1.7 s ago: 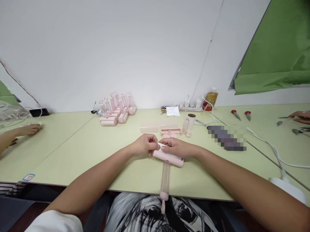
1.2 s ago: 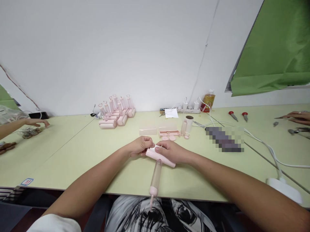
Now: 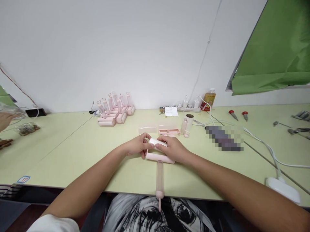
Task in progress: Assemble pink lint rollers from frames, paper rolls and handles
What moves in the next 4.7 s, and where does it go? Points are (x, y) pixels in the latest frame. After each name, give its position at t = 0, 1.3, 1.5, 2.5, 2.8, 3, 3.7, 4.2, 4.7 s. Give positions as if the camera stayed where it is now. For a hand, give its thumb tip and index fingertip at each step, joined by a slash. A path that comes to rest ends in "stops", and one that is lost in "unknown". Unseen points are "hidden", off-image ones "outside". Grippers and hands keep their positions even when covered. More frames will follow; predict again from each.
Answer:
white paper roll: (158, 143) (157, 143) (158, 143) (161, 140) (160, 140) (156, 136) (153, 134) (150, 132) (129, 121)
round pink end cap: hidden hidden hidden hidden hidden hidden (165, 138) (163, 137) (160, 144)
left hand: (156, 146)/(151, 142) (149, 144)/(151, 141) (148, 142)/(152, 138) (144, 141)/(143, 143) (153, 142)/(152, 144) (149, 134)/(146, 138) (146, 132)/(142, 135) (143, 128)/(140, 132) (123, 118)/(122, 122)
right hand: (156, 145)/(155, 144) (158, 146)/(156, 140) (159, 145)/(157, 139) (160, 141)/(158, 136) (159, 141)/(157, 135) (163, 132)/(159, 134) (163, 140)/(158, 133) (162, 138)/(160, 132) (160, 145)/(159, 147)

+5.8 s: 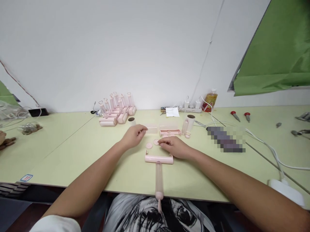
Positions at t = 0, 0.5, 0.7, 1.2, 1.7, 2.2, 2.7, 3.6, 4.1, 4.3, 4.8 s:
pink roller frame: (159, 159) (159, 159) (159, 159) (158, 159) (158, 157) (159, 139) (160, 139) (164, 153) (168, 136) (168, 134) (150, 126)
translucent pink handle tube: (159, 177) (159, 177) (159, 177) (159, 177) (159, 175) (152, 156) (152, 141) (149, 137) (147, 136) (152, 141) (152, 144)
round pink end cap: (156, 142) (155, 141) (152, 137) (151, 139) (153, 139) hidden hidden hidden (153, 139) hidden hidden
pink handle cap with loop: (159, 198) (159, 198) (159, 198) (159, 198) (159, 196) (146, 170) hidden hidden hidden hidden hidden
left hand: (144, 131)/(148, 130) (152, 142)/(153, 143) (150, 140)/(151, 141) (148, 141)/(149, 139) (151, 141)/(152, 141) (139, 120)/(141, 127) (158, 147)/(161, 145) (163, 160)/(165, 160) (151, 140)/(148, 140) (156, 145)/(154, 139) (155, 150)/(153, 144)
right hand: (161, 145)/(156, 144) (161, 142)/(156, 143) (161, 143)/(157, 143) (159, 162)/(160, 163) (158, 160)/(161, 161) (160, 142)/(161, 145) (162, 137)/(161, 136) (161, 154)/(157, 155) (165, 134)/(164, 135) (165, 132)/(167, 136) (155, 127)/(156, 131)

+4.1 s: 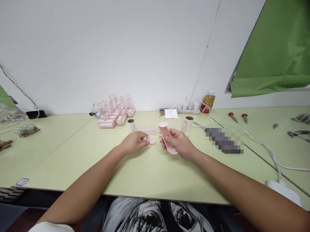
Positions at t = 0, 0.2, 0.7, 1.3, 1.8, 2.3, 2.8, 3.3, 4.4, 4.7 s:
pink roller frame: (168, 138) (167, 137) (148, 128) (141, 138) (144, 137) (148, 136) stops
translucent pink handle tube: (146, 138) (152, 143) (152, 147) (153, 153) (152, 151) (153, 148) (158, 150) (166, 140) (171, 139) (165, 141)
pink handle cap with loop: hidden hidden hidden hidden hidden hidden hidden (153, 145) (148, 143) (145, 146)
left hand: (150, 142)/(147, 142) (155, 147)/(153, 141) (155, 152)/(152, 146) (157, 156)/(155, 146) (157, 153)/(153, 143) (157, 151)/(152, 146) (158, 153)/(157, 146) (158, 146)/(152, 148) (159, 149)/(153, 147) (149, 151)/(147, 150)
right hand: (164, 136)/(164, 138) (165, 134)/(167, 138) (154, 130)/(156, 133) (154, 142)/(150, 139) (151, 133)/(153, 134) (160, 147)/(161, 151) (154, 151)/(161, 156) (159, 139)/(166, 151) (165, 137)/(160, 138) (158, 146)/(160, 144)

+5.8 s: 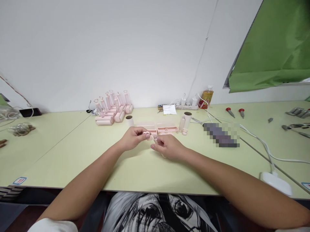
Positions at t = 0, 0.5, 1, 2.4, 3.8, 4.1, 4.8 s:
translucent pink handle tube: (156, 139) (155, 138) (156, 140) (148, 138) (130, 127) stops
pink handle cap with loop: (146, 134) (144, 136) (141, 132) hidden (135, 136) stops
left hand: (150, 135)/(149, 139) (149, 137)/(145, 138) (143, 132)/(142, 132) (148, 138)/(148, 136) (134, 132)/(127, 136) (135, 142)/(125, 142) (137, 138)/(128, 141)
right hand: (153, 146)/(163, 148) (152, 145)/(160, 147) (152, 145)/(158, 147) (151, 148)/(150, 145) (152, 151)/(152, 153) (152, 152)/(152, 154) (152, 154)/(150, 155)

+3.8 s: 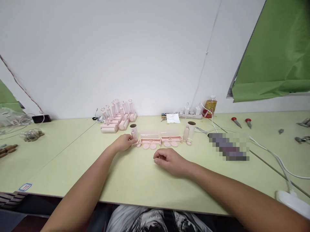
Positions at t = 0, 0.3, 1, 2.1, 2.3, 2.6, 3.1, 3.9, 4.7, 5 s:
pink roller frame with handle: hidden hidden (123, 123) (123, 123) (121, 116) (123, 100) (156, 138) (141, 132) (143, 133) (160, 141)
white paper roll: hidden hidden hidden hidden hidden (130, 103) (166, 140) (150, 135) (153, 136) (169, 141)
clear roller cover: hidden hidden hidden hidden hidden (131, 104) (167, 140) (162, 153) (161, 152) hidden
left hand: (138, 140)/(131, 144) (139, 150)/(129, 150) (140, 147)/(131, 149) (127, 113)/(123, 113) (124, 107)/(121, 107) (120, 88)/(117, 90) unknown
right hand: (156, 161)/(156, 163) (156, 162)/(156, 165) (156, 164)/(154, 165) (156, 166)/(153, 166) (155, 165)/(153, 166) (155, 153)/(153, 154) (166, 140)/(161, 136) (164, 160)/(159, 149) (161, 147)/(160, 137) (166, 138)/(160, 137)

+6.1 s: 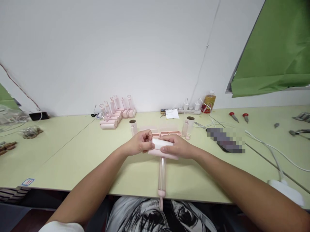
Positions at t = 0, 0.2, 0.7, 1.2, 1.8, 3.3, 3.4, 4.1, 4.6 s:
pink roller frame with handle: (163, 157) (161, 157) (163, 157) (165, 160) (164, 161) (173, 154) (172, 153) (168, 138) (159, 141)
white paper roll: (162, 144) (161, 144) (161, 141) (161, 146) (160, 147) (143, 131) (140, 137) (142, 135) (142, 135)
left hand: (154, 147)/(150, 141) (154, 147)/(148, 141) (156, 144)/(147, 142) (155, 145)/(154, 142) (151, 147)/(156, 144) (137, 124)/(134, 120) (141, 129)/(137, 125) (158, 147)/(154, 146) (163, 153)/(163, 152)
right hand: (160, 150)/(155, 146) (159, 150)/(154, 146) (160, 147)/(155, 142) (160, 150)/(156, 148) (160, 153)/(154, 149) (165, 140)/(163, 135) (166, 140)/(163, 135) (176, 123)/(176, 125) (165, 144)/(160, 142)

